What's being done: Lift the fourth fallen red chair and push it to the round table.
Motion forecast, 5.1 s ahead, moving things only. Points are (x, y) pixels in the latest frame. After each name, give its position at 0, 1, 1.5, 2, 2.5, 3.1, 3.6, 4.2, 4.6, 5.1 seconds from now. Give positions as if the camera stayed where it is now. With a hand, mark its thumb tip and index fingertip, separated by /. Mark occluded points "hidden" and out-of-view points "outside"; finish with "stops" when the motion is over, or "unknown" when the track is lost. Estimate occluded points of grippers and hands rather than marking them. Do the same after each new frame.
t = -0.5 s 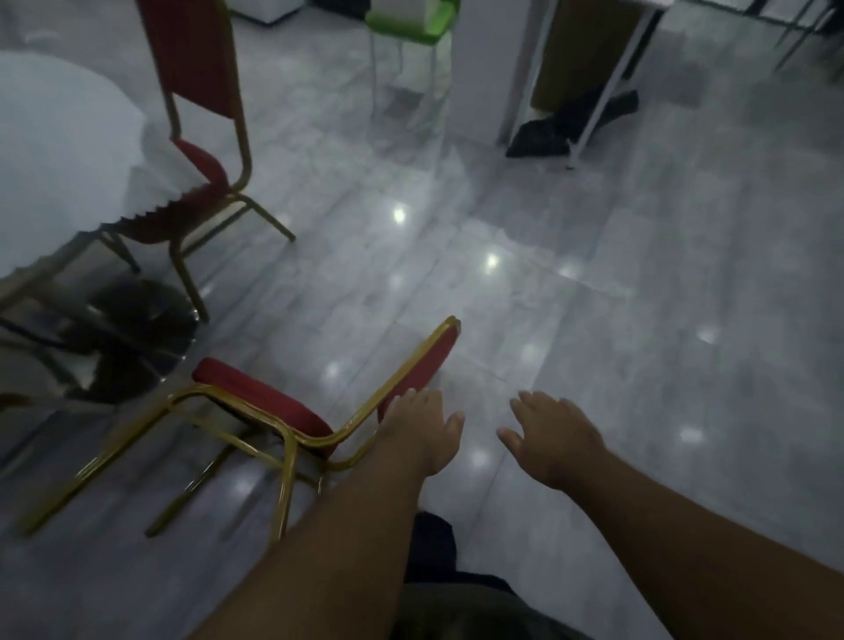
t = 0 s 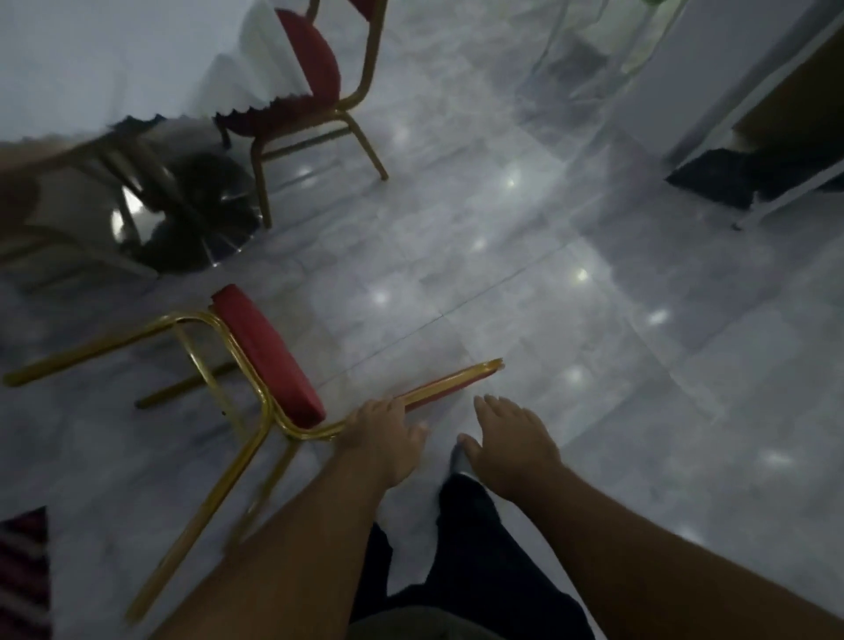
red padded chair with gold frame: (282, 380) (294, 381) (297, 388) (269, 384) (197, 450) outside outside outside (84, 349) (52, 292)
left hand: (422, 419)/(399, 402) (449, 386)/(435, 368) (441, 384)/(439, 374) (441, 386)/(439, 380) (354, 523)/(345, 491) outside outside outside outside outside
right hand: (460, 428)/(479, 389) (466, 386)/(463, 365) (469, 383)/(465, 370) (459, 384)/(448, 371) (436, 472)/(427, 446) outside outside outside outside/(55, 424) outside/(40, 317)

